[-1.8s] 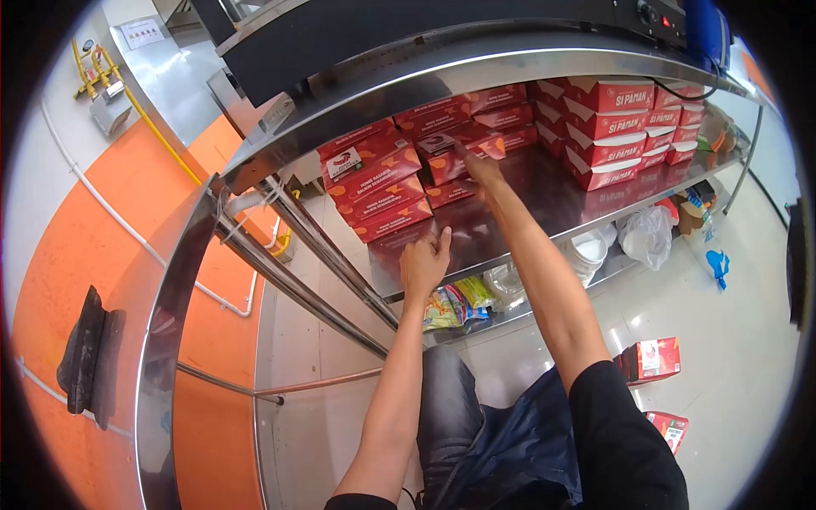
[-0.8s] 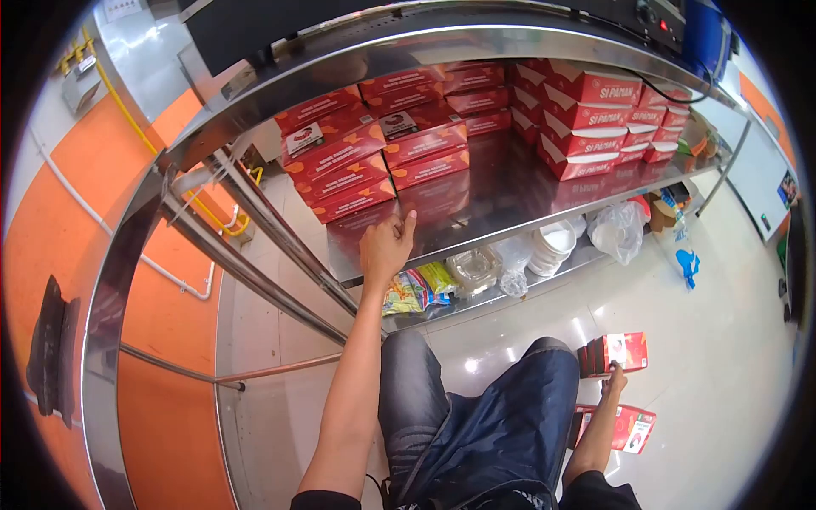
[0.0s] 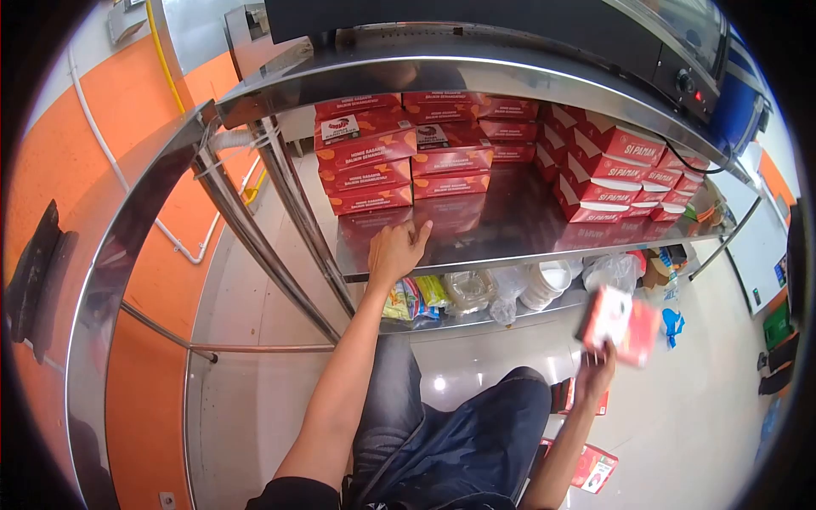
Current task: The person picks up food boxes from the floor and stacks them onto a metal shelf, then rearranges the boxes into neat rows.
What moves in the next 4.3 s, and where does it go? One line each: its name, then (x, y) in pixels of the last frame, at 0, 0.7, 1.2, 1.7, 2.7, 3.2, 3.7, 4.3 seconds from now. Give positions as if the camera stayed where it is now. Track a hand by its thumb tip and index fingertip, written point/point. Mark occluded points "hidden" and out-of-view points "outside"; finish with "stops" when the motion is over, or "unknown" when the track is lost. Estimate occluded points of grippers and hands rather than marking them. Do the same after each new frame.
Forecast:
red food box: (621, 325) (457, 124) stops
red food box: (592, 468) (592, 468) (592, 468) (593, 467) (539, 191) (539, 189) (540, 230) (528, 210)
right hand: (609, 346)/(604, 337) (465, 125)/(460, 148) (612, 440)/(634, 445) (598, 474)/(588, 476) (556, 188)/(559, 215) (544, 190)/(554, 202) (554, 207)/(566, 198) (537, 235)/(539, 203)

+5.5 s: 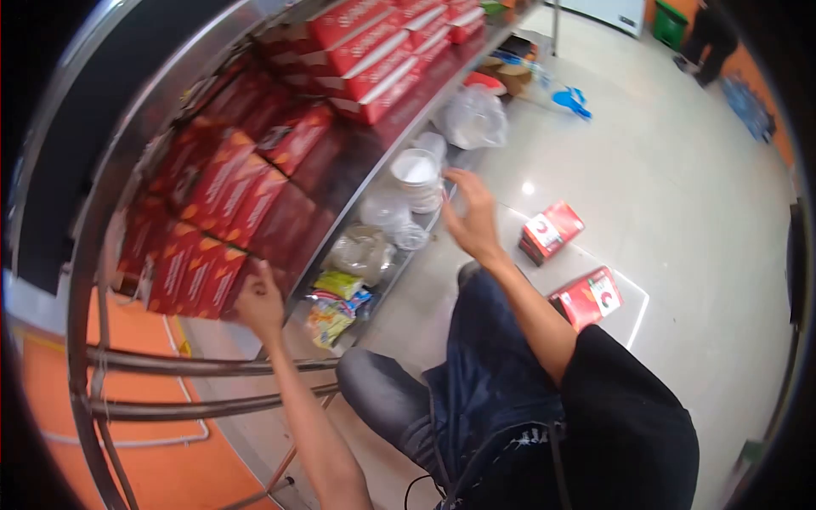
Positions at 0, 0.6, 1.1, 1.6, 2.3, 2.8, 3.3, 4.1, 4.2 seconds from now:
red food box: (553, 229) (552, 229) (498, 175) (273, 118) (270, 104) (263, 102) (271, 98) (275, 113) (274, 116)
right hand: (444, 193)/(448, 174) (544, 229)/(550, 230) (523, 187)/(505, 181) (280, 108)/(312, 106) (262, 116)/(317, 78) (260, 105)/(312, 74) (264, 107)/(315, 78) (263, 128)/(288, 116) (270, 134)/(285, 120)

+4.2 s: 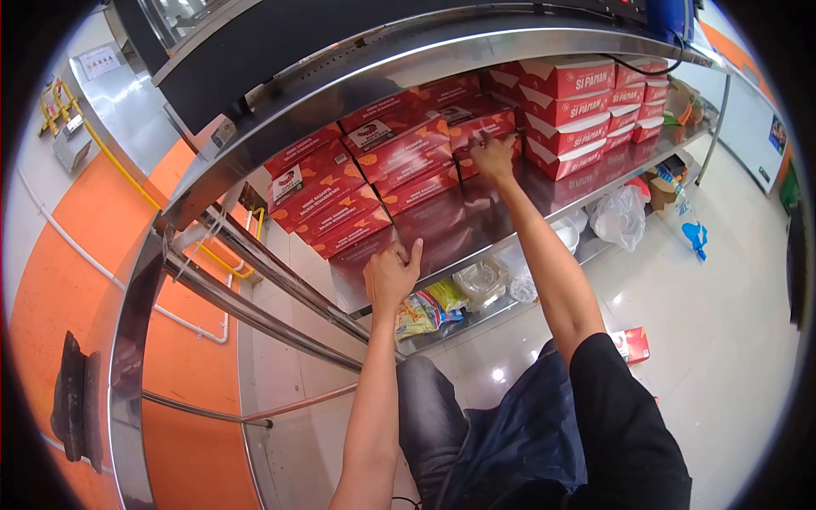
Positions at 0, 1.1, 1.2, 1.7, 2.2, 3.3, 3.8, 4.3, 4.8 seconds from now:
red food box: hidden (637, 420) (649, 407) (444, 301) (395, 223) (387, 123) stops
red food box: hidden (621, 417) (621, 417) (621, 417) (621, 417) (621, 417) (621, 415) (636, 330) (438, 288)
left hand: (419, 242)/(405, 263) (423, 245)/(408, 257) (421, 244)/(406, 258) (411, 254)/(419, 257) (331, 245)/(345, 222) (362, 237)/(387, 243) (386, 235)/(397, 249) (386, 232)/(411, 241) (404, 260)/(408, 246)
right hand: (472, 137)/(486, 132) (633, 422)/(632, 421) (653, 410)/(655, 408) (455, 301)/(466, 261) (431, 251)/(467, 212) (512, 234)/(512, 230) (617, 414)/(615, 424) (645, 347)/(645, 333) (446, 280)/(454, 253)

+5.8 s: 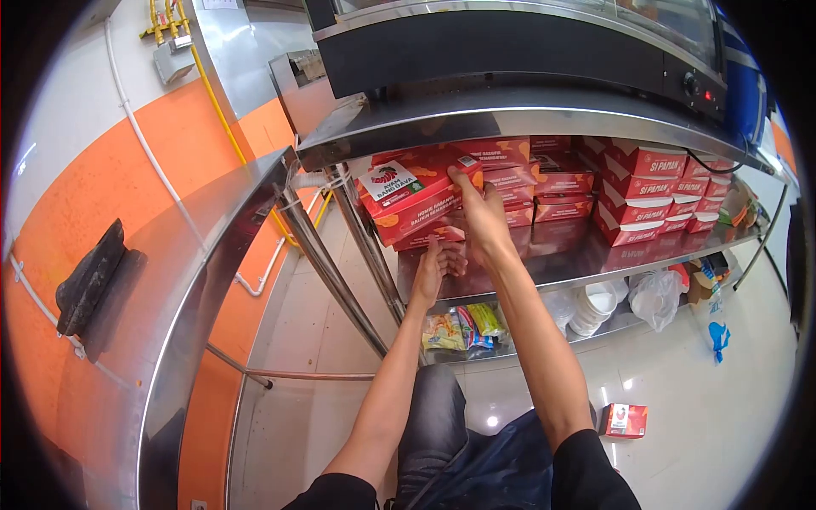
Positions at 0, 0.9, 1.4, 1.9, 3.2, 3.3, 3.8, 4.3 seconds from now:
red food box: (495, 153) (485, 147) (509, 144) (490, 147) (517, 149) (518, 149) (525, 147) (568, 158)
red food box: (418, 189) (490, 224) (513, 200) (498, 195) (435, 177) (435, 176) (442, 198) (442, 176)
left hand: (428, 236)/(460, 248) (434, 240)/(458, 248) (433, 236)/(460, 253) (435, 238)/(459, 253) (387, 187)/(382, 184) (384, 185)/(382, 182) (400, 234)/(380, 221) (388, 181)/(394, 186)
right hand: (452, 169)/(458, 175) (504, 158)/(482, 164) (523, 159)/(500, 162) (522, 132)/(495, 135) (510, 159)/(487, 134) (515, 157)/(491, 135) (515, 148)/(485, 122) (583, 189)/(591, 141)

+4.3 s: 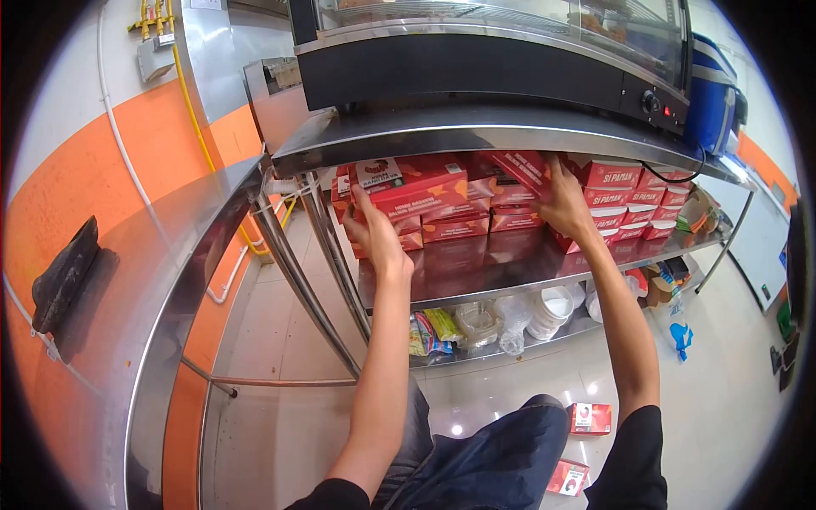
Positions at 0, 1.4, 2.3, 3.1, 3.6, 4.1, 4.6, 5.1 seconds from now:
red food box: (523, 171) (460, 169) (457, 166) (464, 167) stops
red food box: (403, 186) (370, 177) stops
red food box: (567, 478) (567, 478) (567, 478) (558, 480) (585, 460) (565, 299) (565, 208) (559, 178)
left hand: (354, 190)/(359, 196) (353, 169)/(315, 176) (361, 180)/(316, 178) (472, 257)/(453, 235) (480, 264)/(460, 241) (513, 274)/(516, 266) (493, 242)/(477, 224) (503, 277)/(482, 256)
right hand: (535, 199)/(544, 155) (495, 187)/(469, 146) (494, 180)/(474, 142) (566, 480)/(564, 490) (594, 458)/(601, 463) (586, 324)/(622, 290) (556, 224)/(572, 224) (540, 188)/(574, 199)

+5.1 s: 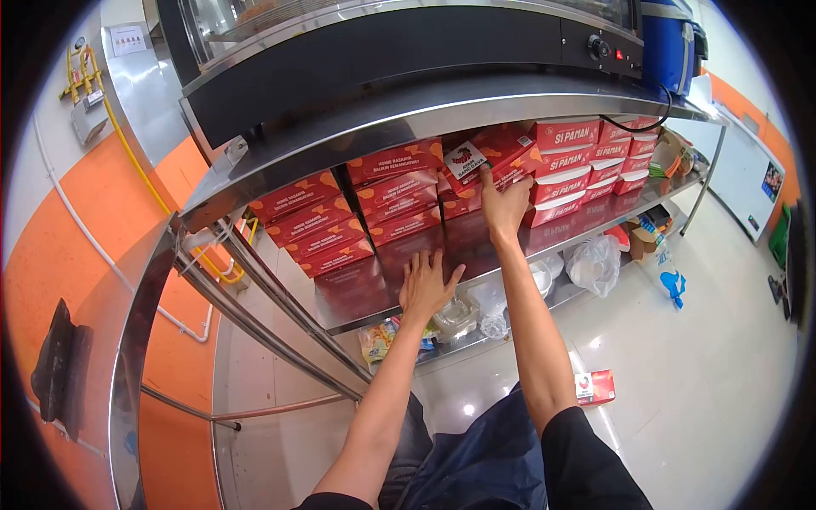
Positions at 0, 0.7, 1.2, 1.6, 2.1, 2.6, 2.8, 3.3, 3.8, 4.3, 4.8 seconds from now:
red food box: (491, 158) (485, 156) (485, 156) (484, 157) (485, 161) (484, 158) (483, 159) (477, 156) (464, 151) stops
red food box: (593, 388) (593, 388) (593, 388) (593, 388) (593, 388) (593, 388) (593, 388) (593, 388) (593, 388) (592, 388) (566, 392)
left hand: (462, 270)/(436, 250) (455, 264)/(427, 245) (458, 265)/(429, 245) (459, 267)/(431, 246) (435, 225)/(401, 196) (379, 193)/(377, 143) (380, 192)/(374, 140) (381, 199)/(365, 143) (392, 173)/(377, 142) (411, 194)/(383, 160) (460, 289)/(438, 261)
right hand: (483, 167)/(526, 170) (474, 160)/(516, 181) (480, 150)/(511, 177) (475, 162)/(508, 183) (477, 167)/(501, 190) (474, 163)/(499, 188) (473, 162)/(499, 185) (469, 159)/(488, 176) (470, 148)/(470, 174) (591, 384)/(614, 401) (566, 405)/(576, 402)

